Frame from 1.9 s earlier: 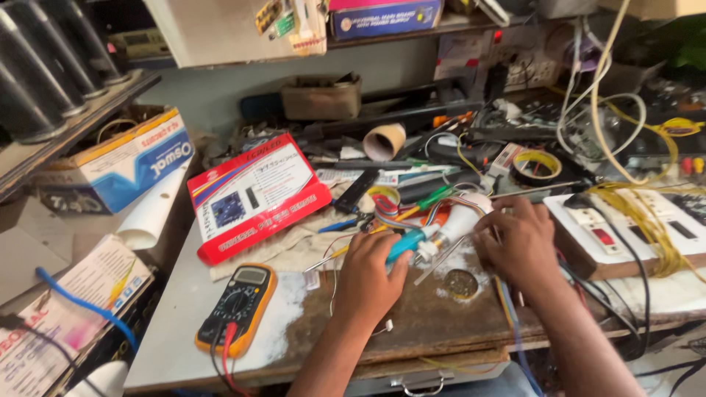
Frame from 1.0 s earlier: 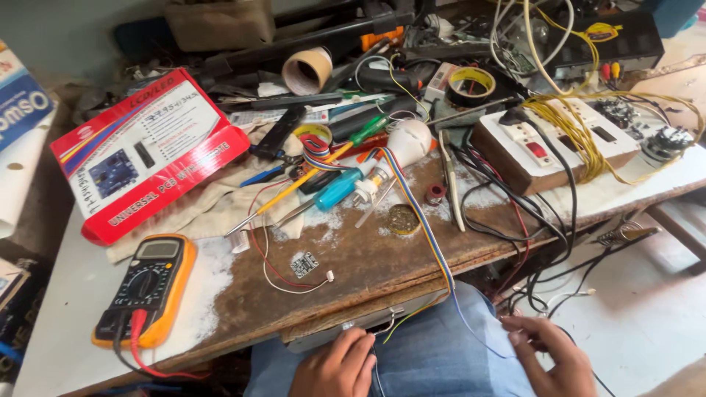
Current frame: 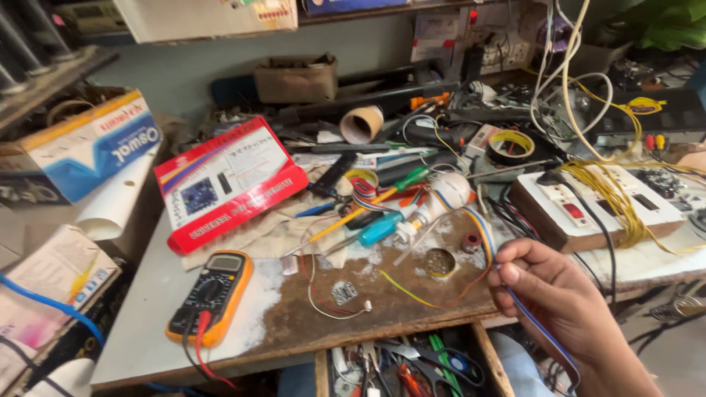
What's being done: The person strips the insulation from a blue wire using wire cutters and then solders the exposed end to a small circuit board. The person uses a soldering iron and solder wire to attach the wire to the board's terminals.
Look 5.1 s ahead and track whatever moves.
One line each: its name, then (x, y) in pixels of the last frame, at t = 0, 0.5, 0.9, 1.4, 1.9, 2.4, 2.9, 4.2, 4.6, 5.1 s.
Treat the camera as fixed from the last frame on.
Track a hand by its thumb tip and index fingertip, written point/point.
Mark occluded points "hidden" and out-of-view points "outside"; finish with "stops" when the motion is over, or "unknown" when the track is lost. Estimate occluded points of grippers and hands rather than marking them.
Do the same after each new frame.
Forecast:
multicolored ribbon cable: (447, 207) (359, 201) (369, 178) (355, 169) (352, 172) (359, 173) (358, 172) (361, 168) (355, 161) (351, 161)
blue wire strand: (541, 329) (452, 323) (368, 174) (346, 138) (328, 148) (343, 146) (339, 144) (351, 123) (332, 87) (303, 78)
wooden drawer with metal handle: (410, 369) (386, 331) (386, 331) hidden hidden hidden hidden hidden hidden hidden
left hand: (410, 381)/(415, 360) (401, 268)/(442, 241) (351, 183)/(351, 175) (335, 161)/(337, 154) (339, 160)/(341, 149) (321, 158)/(319, 161) (302, 150)/(291, 153) (312, 146)/(314, 141) (297, 138)/(306, 126) (305, 142)/(307, 119)
right hand: (512, 272)/(502, 263) (415, 264)/(417, 241) (391, 183)/(381, 175) (375, 143)/(366, 137) (350, 164)/(351, 158) (387, 137)/(390, 133) (392, 148)/(389, 141) (404, 111)/(417, 98) (334, 194)/(328, 185) (345, 190)/(338, 179)

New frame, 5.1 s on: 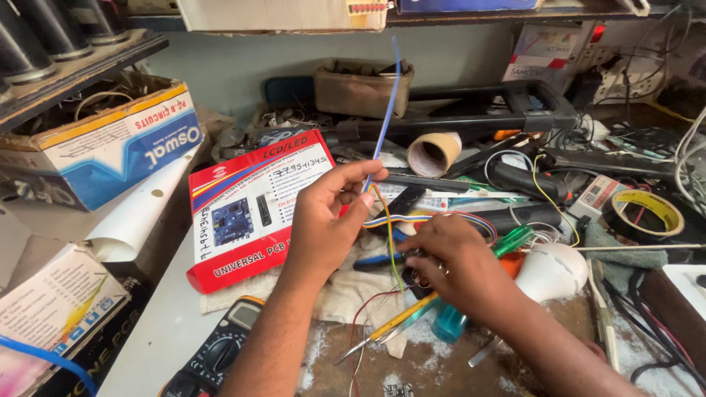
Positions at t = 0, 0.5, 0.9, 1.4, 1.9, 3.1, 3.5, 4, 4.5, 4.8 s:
multicolored ribbon cable: (425, 219) (439, 235) (432, 236) (481, 222) (410, 233) (466, 219) (407, 238) (475, 215) stops
blue wire strand: (388, 112) (368, 123) (421, 143) (466, 160) (463, 164) (458, 186) (431, 128) (378, 171) (377, 152) (377, 148)
blue-handled wire cutters: (386, 260) (499, 201) (461, 229) (439, 237) (439, 240) (443, 245) (450, 238) (448, 236) (445, 239) (443, 240)
left hand: (371, 197)/(380, 165) (382, 203)/(382, 167) (410, 226)/(421, 194) (424, 239)/(440, 211) (424, 248)/(443, 213) (419, 248)/(443, 216) (403, 200)/(409, 180) (413, 215)/(421, 200) (418, 219)/(428, 204) (420, 220)/(431, 204)
right hand: (415, 266)/(407, 249) (512, 187)/(524, 183) (447, 234)/(447, 209) (428, 247)/(430, 223) (427, 250)/(436, 234) (429, 253)/(434, 235) (432, 242)/(432, 216) (430, 242)/(431, 223) stops

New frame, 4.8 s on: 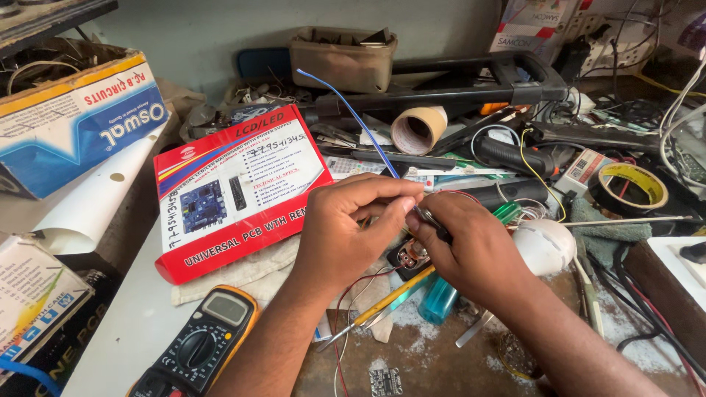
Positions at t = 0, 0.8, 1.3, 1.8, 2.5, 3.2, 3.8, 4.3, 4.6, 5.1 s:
blue wire strand: (360, 121) (357, 132) (355, 122) (358, 120) (360, 147) (361, 159) (368, 153) (383, 152) (382, 153) (368, 171)
blue-handled wire cutters: (431, 222) (437, 222) (435, 221) (435, 221) (439, 218) (459, 227) (453, 218) (456, 216) (457, 222) (449, 219)
right hand: (414, 226)/(415, 207) (412, 224)/(417, 205) (413, 225)/(415, 204) (417, 227)/(418, 208) (425, 221)/(422, 198) (425, 221)/(423, 203) (425, 219)/(425, 207) (430, 217)/(431, 201) (431, 219)/(427, 203) (425, 223)/(425, 206)

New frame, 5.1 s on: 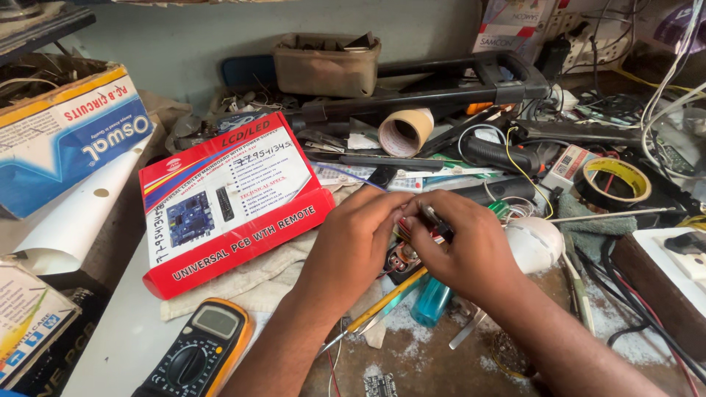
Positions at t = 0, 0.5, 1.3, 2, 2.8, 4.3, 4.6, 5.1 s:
blue wire strand: (355, 178) (381, 191) (427, 215) (427, 201) (420, 188) (365, 199) (341, 184) (334, 211)
blue-handled wire cutters: (437, 222) (448, 211) (457, 207) (455, 212) (453, 210) (446, 215) (450, 210) (468, 206)
left hand: (397, 212)/(411, 195) (408, 212)/(412, 202) (422, 223)/(423, 205) (416, 222)/(417, 213) (400, 215)/(399, 208) (330, 168)/(330, 162) (272, 146)/(268, 141) (402, 206)/(404, 196)
right hand: (414, 226)/(413, 210) (423, 217)/(414, 223) (430, 208)/(422, 218) (428, 219)/(432, 217) (422, 229)/(423, 224) (412, 221)/(406, 206) (417, 216)/(413, 218) (433, 211)/(424, 210)

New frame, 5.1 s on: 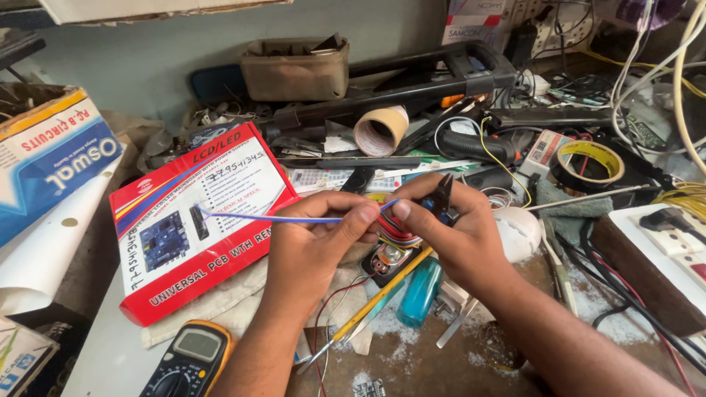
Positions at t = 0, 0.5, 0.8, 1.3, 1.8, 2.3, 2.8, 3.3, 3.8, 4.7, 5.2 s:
blue wire strand: (303, 219) (301, 222) (299, 204) (330, 186) (292, 182) (308, 169) (299, 179) (281, 206) (293, 211) (293, 167) (350, 157)
blue-handled wire cutters: (439, 202) (444, 204) (431, 210) (394, 245) (394, 241) (394, 242) (399, 238) (395, 240) (396, 237) (420, 243) (408, 244)
left hand: (371, 208)/(374, 197) (370, 207)/(366, 186) (363, 204)/(368, 191) (353, 197)/(359, 181) (363, 204)/(371, 188) (367, 208)/(374, 189) (370, 212)/(376, 192) (366, 206)/(372, 185) (371, 211)/(375, 188) (355, 205)/(363, 188) (362, 210)/(365, 190)
right hand: (404, 210)/(396, 210) (412, 206)/(398, 210) (401, 219)/(391, 219) (368, 256)/(357, 251) (369, 254)/(365, 254) (368, 255)/(362, 256) (373, 248)/(368, 239) (370, 249)/(363, 232) (370, 245)/(364, 229) (377, 236)/(379, 220) (377, 239)/(375, 225)

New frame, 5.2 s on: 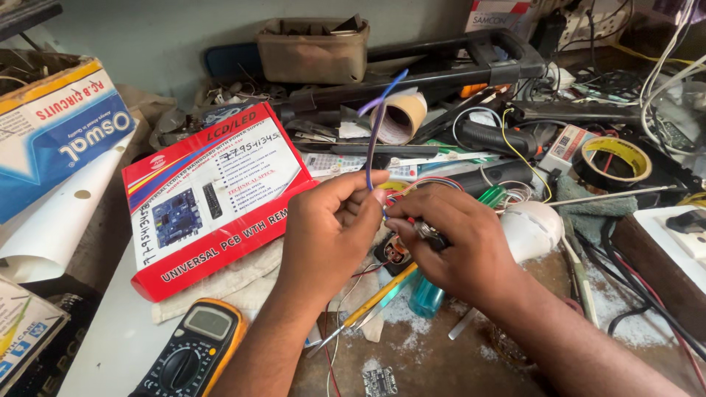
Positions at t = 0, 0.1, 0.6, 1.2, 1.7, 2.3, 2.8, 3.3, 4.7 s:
blue wire strand: (373, 141) (384, 155) (448, 151) (392, 199) (409, 176) (365, 182) (366, 164) (398, 188) (386, 217)
blue-handled wire cutters: (429, 234) (428, 234) (431, 221) (430, 224) (454, 194) (416, 252) (450, 215) (437, 215) (424, 213)
left hand: (383, 198)/(386, 177) (383, 196)/(385, 173) (388, 204)/(393, 174) (397, 224)/(397, 179) (403, 239)/(394, 183) (366, 186)/(364, 154) (358, 184)/(372, 175) (392, 199)/(396, 194) (405, 210)/(403, 204)
right hand: (396, 228)/(396, 213) (395, 229)/(395, 214) (400, 226)/(402, 217) (410, 228)/(408, 207) (427, 191)/(434, 188) (401, 263)/(397, 246) (412, 210)/(403, 189) (407, 209)/(405, 186) (414, 217)/(407, 191)

